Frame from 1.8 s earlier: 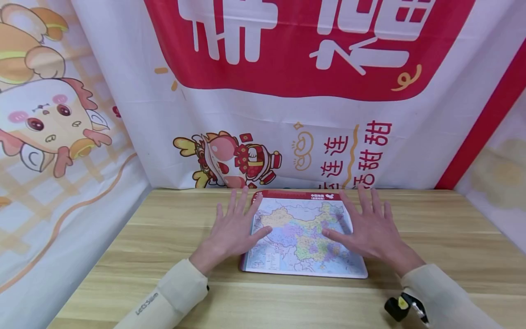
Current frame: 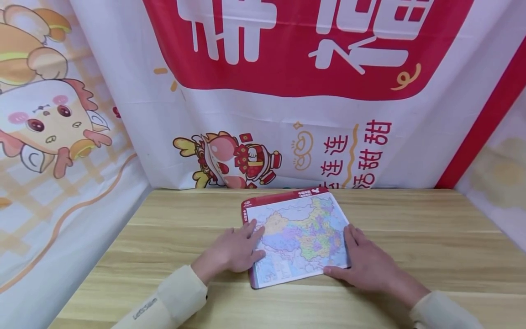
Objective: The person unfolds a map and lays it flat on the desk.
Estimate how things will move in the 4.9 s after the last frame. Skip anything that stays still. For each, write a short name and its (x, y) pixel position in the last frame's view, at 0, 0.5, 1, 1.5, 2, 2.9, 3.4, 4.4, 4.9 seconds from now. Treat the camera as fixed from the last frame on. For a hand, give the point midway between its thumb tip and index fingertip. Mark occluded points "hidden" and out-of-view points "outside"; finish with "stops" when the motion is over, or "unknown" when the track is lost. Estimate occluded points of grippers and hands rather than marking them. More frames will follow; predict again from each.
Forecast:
left hand: (261, 242) (263, 251) (271, 227) (267, 230) (264, 240) (270, 254) (272, 231) (267, 250) (258, 242)
right hand: (331, 246) (336, 243) (319, 251) unknown

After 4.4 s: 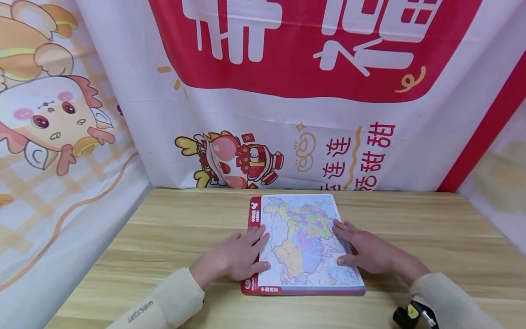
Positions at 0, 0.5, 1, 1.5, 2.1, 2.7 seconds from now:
red-edged folding map of China: (302, 242) (303, 242) (302, 242) (305, 239) (319, 234) (307, 236)
left hand: (267, 250) (258, 242) (256, 243) (256, 243) (245, 244) (209, 239)
right hand: (327, 242) (333, 235) (338, 226) (343, 222) (382, 211) (409, 223)

